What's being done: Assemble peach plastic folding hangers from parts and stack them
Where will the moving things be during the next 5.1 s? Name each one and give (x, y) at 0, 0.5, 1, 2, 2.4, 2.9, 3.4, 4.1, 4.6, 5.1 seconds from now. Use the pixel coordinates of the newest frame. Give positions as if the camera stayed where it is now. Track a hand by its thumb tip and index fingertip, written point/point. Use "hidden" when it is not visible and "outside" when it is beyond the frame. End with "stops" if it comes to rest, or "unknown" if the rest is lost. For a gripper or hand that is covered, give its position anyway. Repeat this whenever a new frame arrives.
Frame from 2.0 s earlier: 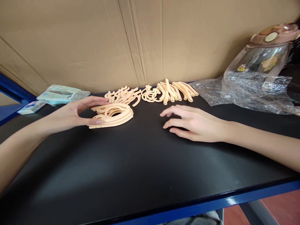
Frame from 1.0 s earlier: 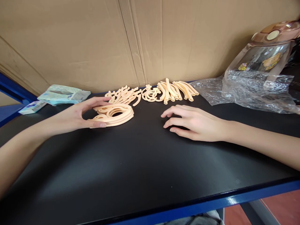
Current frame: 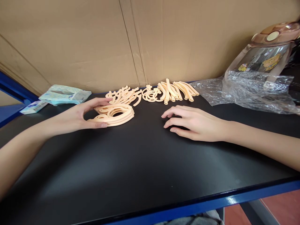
peach notched hanger arm: (140, 97) (140, 97) (140, 97) (141, 96) (139, 90) (157, 117) (170, 137) stops
left hand: (109, 122)/(112, 101) (107, 123)/(111, 102) (127, 112)/(132, 107) (140, 104)/(132, 102) (139, 99)/(129, 95) (146, 117)/(139, 131) (170, 148)/(153, 158) (166, 135)/(151, 145) (128, 95)/(122, 97) (130, 93)/(126, 95)
right hand: (173, 129)/(167, 130) (174, 129)/(167, 129) (173, 129)/(166, 130) (173, 129)/(167, 129) (173, 128)/(167, 129) (171, 125)/(166, 125) (173, 120)/(169, 119) stops

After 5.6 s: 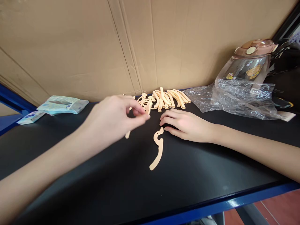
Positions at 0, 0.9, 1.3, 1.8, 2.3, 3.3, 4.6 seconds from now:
peach notched hanger arm: (161, 147) (161, 147) (161, 147) (161, 147) (161, 147) (152, 141) (155, 147)
peach notched hanger arm: (142, 116) (150, 142) (156, 151) (154, 154) (153, 149) (149, 140) (152, 145)
long curved peach hanger bar: hidden hidden hidden hidden (183, 97) (153, 111) (150, 123)
left hand: (146, 116)/(141, 118) (153, 128)/(150, 138) (157, 135)/(154, 142) (147, 133)/(138, 145) (157, 151)/(142, 158) (149, 144)/(141, 150) (143, 126)/(142, 126)
right hand: (166, 128)/(162, 127) (166, 129)/(163, 127) (166, 128)/(162, 127) (165, 128)/(162, 127) (182, 104)/(184, 101) (173, 114)/(173, 108) (176, 106)/(176, 101)

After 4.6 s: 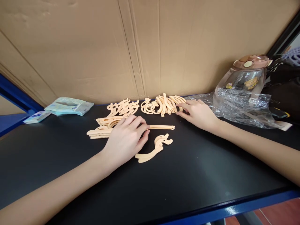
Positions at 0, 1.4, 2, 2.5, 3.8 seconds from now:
long curved peach hanger bar: (155, 127) (159, 128) (159, 128) (164, 131) (164, 132)
long curved peach hanger bar: hidden (169, 104) (169, 103) (165, 108) (162, 123)
left hand: (148, 130)/(147, 130) (151, 132)/(152, 131) (149, 132)/(150, 126) (148, 131)/(153, 123) (152, 127)/(152, 126)
right hand: (179, 112)/(178, 107) (168, 106)/(171, 105) (169, 104)/(173, 106) (175, 106)/(179, 117) (172, 124)/(170, 124)

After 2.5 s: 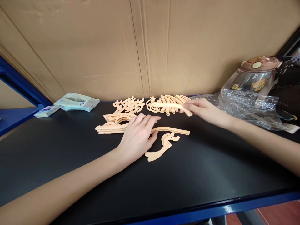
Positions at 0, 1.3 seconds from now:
long curved peach hanger bar: (172, 106) (169, 120)
left hand: (155, 128)/(159, 120) (160, 124)/(159, 123)
right hand: (183, 105)/(185, 115) (180, 122)/(176, 122)

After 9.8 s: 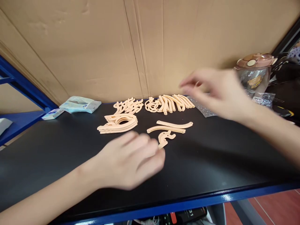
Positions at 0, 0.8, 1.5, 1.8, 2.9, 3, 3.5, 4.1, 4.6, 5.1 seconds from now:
long curved peach hanger bar: (175, 126) (173, 125) (170, 117) (166, 119) (167, 118) (166, 120) (165, 126) stops
left hand: (150, 149)/(151, 148) (150, 131)/(153, 131) (150, 130)/(153, 131) (150, 130)/(152, 131) (149, 131)/(152, 120) (150, 131)/(153, 121) (152, 130)/(151, 130) (152, 130)/(150, 129) stops
right hand: (178, 102)/(176, 100) (176, 124)/(179, 127) (173, 120)/(170, 118) (175, 115)/(168, 114) (178, 116)/(165, 118) (176, 120)/(164, 119) (170, 129)/(166, 126) (169, 128)/(167, 126) (169, 137)/(167, 133) (166, 120)/(165, 119)

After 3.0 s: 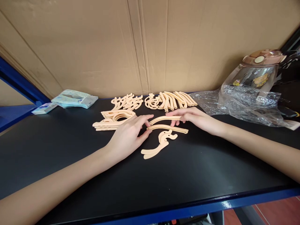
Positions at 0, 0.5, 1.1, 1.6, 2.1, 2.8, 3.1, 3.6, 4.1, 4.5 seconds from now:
long curved peach hanger bar: (168, 117) (167, 124) (166, 123) (165, 123) (167, 123) (166, 123) (166, 123) (167, 123) (165, 122) (165, 122)
peach plastic hanger hook: hidden hidden hidden hidden hidden (155, 101) (152, 88) (175, 117) (174, 124) (174, 126)
left hand: (150, 128)/(153, 118) (152, 128)/(151, 128) (152, 128)/(150, 127) (153, 130)/(149, 127) (153, 129)/(150, 125) (153, 129)/(150, 126) (153, 129)/(150, 127) (153, 129)/(151, 122) (159, 138)/(157, 134) (160, 135)/(163, 143)
right hand: (179, 118)/(165, 117) (172, 127)/(167, 124) (171, 126)/(168, 124) (171, 136)/(168, 132) (168, 118)/(167, 117) (156, 104)/(160, 108) (151, 87)/(154, 93) (179, 116)/(181, 123) (179, 119)/(182, 130) (173, 135)/(163, 132)

